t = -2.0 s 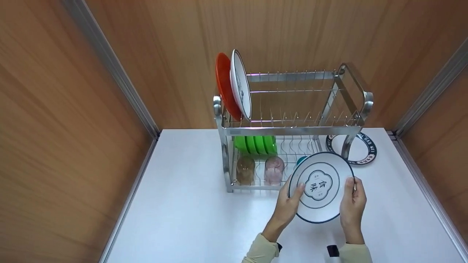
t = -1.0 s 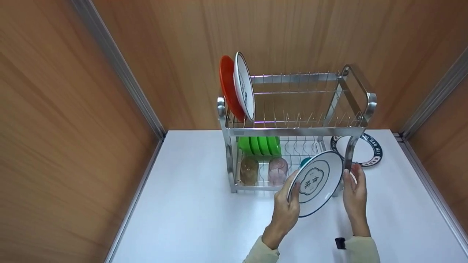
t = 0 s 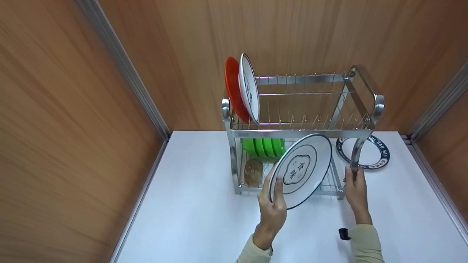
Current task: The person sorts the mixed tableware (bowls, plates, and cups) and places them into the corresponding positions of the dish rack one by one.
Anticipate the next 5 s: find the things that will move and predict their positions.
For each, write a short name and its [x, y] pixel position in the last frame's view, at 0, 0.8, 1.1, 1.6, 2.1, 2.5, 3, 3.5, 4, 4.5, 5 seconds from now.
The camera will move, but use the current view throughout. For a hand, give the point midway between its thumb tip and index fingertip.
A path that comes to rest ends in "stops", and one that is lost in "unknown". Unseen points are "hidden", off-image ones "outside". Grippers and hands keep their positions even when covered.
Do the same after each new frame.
white plate with black flower emblem: [301, 171] [270, 154] [259, 148] [249, 140] [248, 132] [248, 126] [249, 117] [248, 105] [252, 97] [255, 91] [257, 86]
left hand: [278, 173] [247, 166] [240, 163] [232, 158] [234, 150] [233, 143] [234, 134] [234, 120] [236, 108] [242, 99] [249, 92]
right hand: [344, 169] [344, 170] [344, 170] [344, 170] [344, 170] [350, 166] [372, 164] [380, 163] [382, 164] [379, 167] [373, 166]

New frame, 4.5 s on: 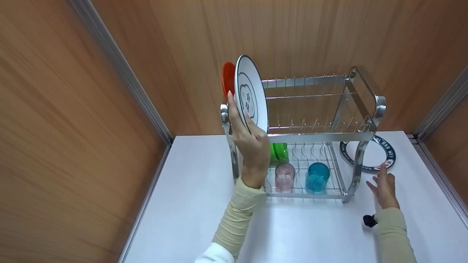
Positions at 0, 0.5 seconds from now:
left hand: [239, 105] [246, 98]

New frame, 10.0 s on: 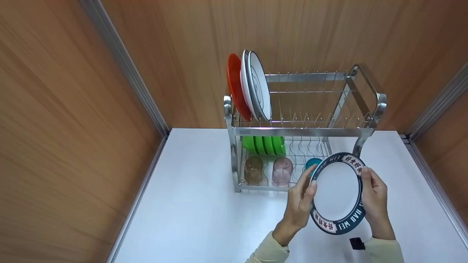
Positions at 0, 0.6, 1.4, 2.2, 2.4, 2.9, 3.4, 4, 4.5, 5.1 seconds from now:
white plate with dark lettered rim: [339, 193] [332, 191] [321, 185] [308, 175] [307, 173] [297, 163] [284, 154] [263, 144] [254, 138] [259, 123]
left hand: [312, 174] [312, 177] [303, 174] [289, 169] [286, 169] [275, 163] [259, 161] [240, 157] [235, 154] [239, 137]
right hand: [356, 169] [352, 169] [353, 159] [354, 154] [353, 153] [349, 152] [347, 154] stops

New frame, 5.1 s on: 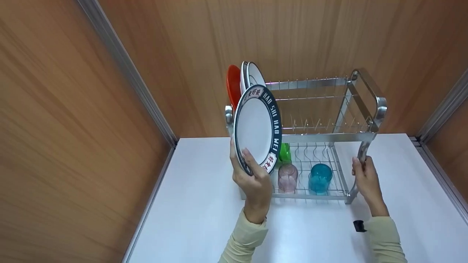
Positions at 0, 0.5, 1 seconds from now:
white plate with dark lettered rim: [257, 131] [262, 116] [266, 108]
left hand: [239, 145] [249, 129] [254, 122]

